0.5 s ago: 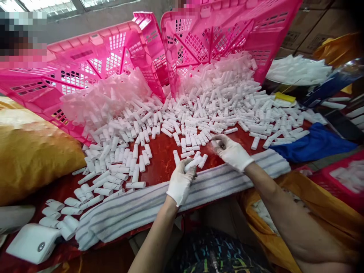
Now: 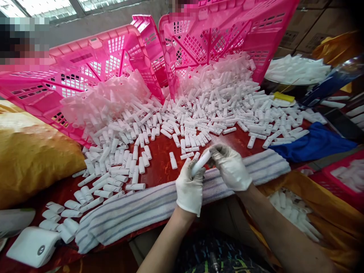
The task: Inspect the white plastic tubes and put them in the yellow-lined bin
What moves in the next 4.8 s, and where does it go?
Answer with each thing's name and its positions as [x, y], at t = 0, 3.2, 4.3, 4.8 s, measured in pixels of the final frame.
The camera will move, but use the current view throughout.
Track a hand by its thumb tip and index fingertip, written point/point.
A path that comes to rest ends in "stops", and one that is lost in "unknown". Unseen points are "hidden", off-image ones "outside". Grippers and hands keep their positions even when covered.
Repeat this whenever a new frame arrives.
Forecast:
striped folded towel: [185, 194] [186, 204] [189, 194] [192, 190]
left hand: [202, 168]/[196, 159] [182, 191]/[187, 191] [183, 201]/[188, 193] [167, 184]/[165, 177]
right hand: [208, 150]/[212, 150] [216, 175]/[214, 176] [256, 167]/[258, 167] [232, 156]/[231, 156]

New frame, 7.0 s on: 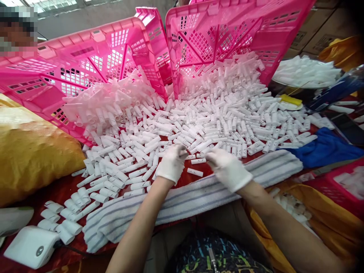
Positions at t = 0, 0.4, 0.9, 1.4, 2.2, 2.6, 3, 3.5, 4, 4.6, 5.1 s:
white plastic tube: [189, 157] [191, 161] [195, 165] [210, 163] [254, 185] hidden hidden hidden hidden hidden hidden
white plastic tube: [198, 161] [206, 156] hidden hidden hidden hidden hidden hidden hidden hidden hidden
white plastic tube: hidden hidden [179, 159] [179, 159] [179, 159] [184, 162] [196, 163] [205, 171] [206, 164] [210, 163] hidden
white plastic tube: [195, 172] [195, 172] [195, 172] [195, 172] [195, 172] [194, 172] [206, 156] hidden hidden hidden hidden
left hand: [185, 154]/[186, 152] [187, 160]/[186, 158] [195, 165]/[193, 161] [201, 166]/[203, 174] [195, 170]/[198, 168] [182, 159]/[184, 159] [197, 166]/[197, 160] [202, 174]/[201, 168] [201, 172]/[198, 164] [208, 172]/[201, 166] [201, 178]/[197, 166]

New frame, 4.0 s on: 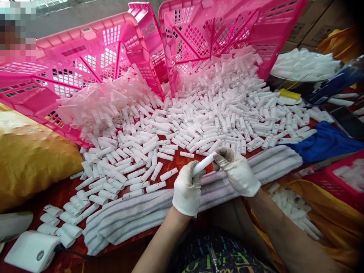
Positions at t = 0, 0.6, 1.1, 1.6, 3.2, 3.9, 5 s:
white plastic tube: [187, 155] [187, 155] [187, 155] [187, 155] [187, 155] [202, 151] hidden
white plastic tube: [169, 174] [169, 174] [169, 174] [184, 164] hidden hidden hidden
white plastic tube: [166, 156] [166, 156] [166, 156] [166, 156] [170, 158] [192, 164] [205, 169]
left hand: [200, 171]/[197, 163] [207, 172]/[200, 166] [200, 178]/[196, 165] [187, 165]/[186, 162] [171, 158]/[172, 156] [195, 166]/[193, 163] [200, 171]/[205, 185]

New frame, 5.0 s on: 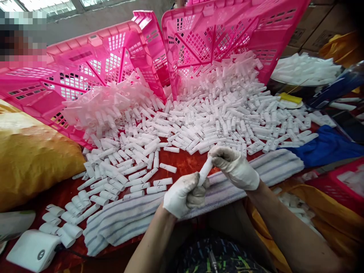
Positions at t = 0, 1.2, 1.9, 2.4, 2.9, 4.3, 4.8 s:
white plastic tube: [205, 171] [204, 165] [218, 169] hidden hidden hidden hidden
white plastic tube: [156, 190] [156, 190] [156, 190] [168, 175] [180, 165] [216, 188] [241, 185]
left hand: [200, 173]/[205, 187] [204, 170]/[203, 171] [218, 170]/[222, 184] [162, 182]/[164, 174] [180, 167]/[179, 164] [205, 173]/[202, 169] [210, 160]/[202, 155]
right hand: [210, 159]/[209, 157] [207, 154]/[208, 156] [226, 168]/[217, 169] [242, 154]/[242, 152] [215, 153]/[212, 147] [267, 166]/[270, 168] [232, 187]/[227, 176]

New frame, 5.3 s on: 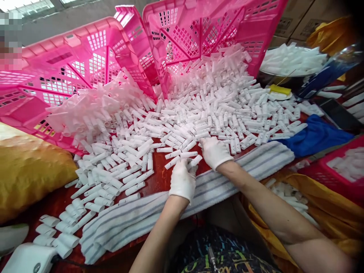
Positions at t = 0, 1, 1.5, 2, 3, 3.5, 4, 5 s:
white plastic tube: [195, 162] [207, 165] [247, 190] hidden hidden hidden hidden hidden
white plastic tube: hidden hidden [191, 174] [189, 164] [202, 171] [206, 167] hidden hidden
white plastic tube: hidden hidden hidden hidden hidden hidden [206, 167] [207, 160]
left hand: [196, 164]/[194, 161] [207, 170]/[209, 173] [231, 185]/[231, 183] [190, 169]/[190, 162] [203, 172]/[201, 166] [201, 168]/[207, 173] [203, 170]/[201, 162] [201, 170]/[198, 162]
right hand: [198, 146]/[200, 144] [213, 162]/[215, 160] [254, 178]/[257, 176] unknown

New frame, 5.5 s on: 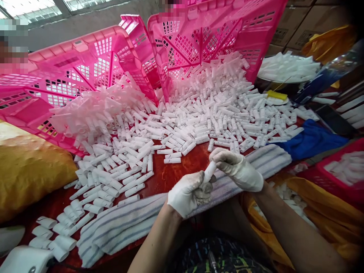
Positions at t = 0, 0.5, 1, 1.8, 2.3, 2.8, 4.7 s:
white plastic tube: [172, 161] [176, 155] [190, 162] [201, 169] hidden hidden hidden
white plastic tube: hidden hidden hidden [197, 150] [197, 150] [204, 154] hidden
left hand: [207, 173]/[216, 183] [178, 164]/[181, 156] [190, 163]/[182, 163] [197, 166]/[206, 182] [187, 158]/[184, 151] unknown
right hand: [214, 164]/[214, 165] [234, 151]/[235, 152] [204, 148]/[206, 140] [208, 161]/[207, 161] [238, 160]/[241, 159] [205, 147]/[207, 150] [244, 153]/[245, 154]

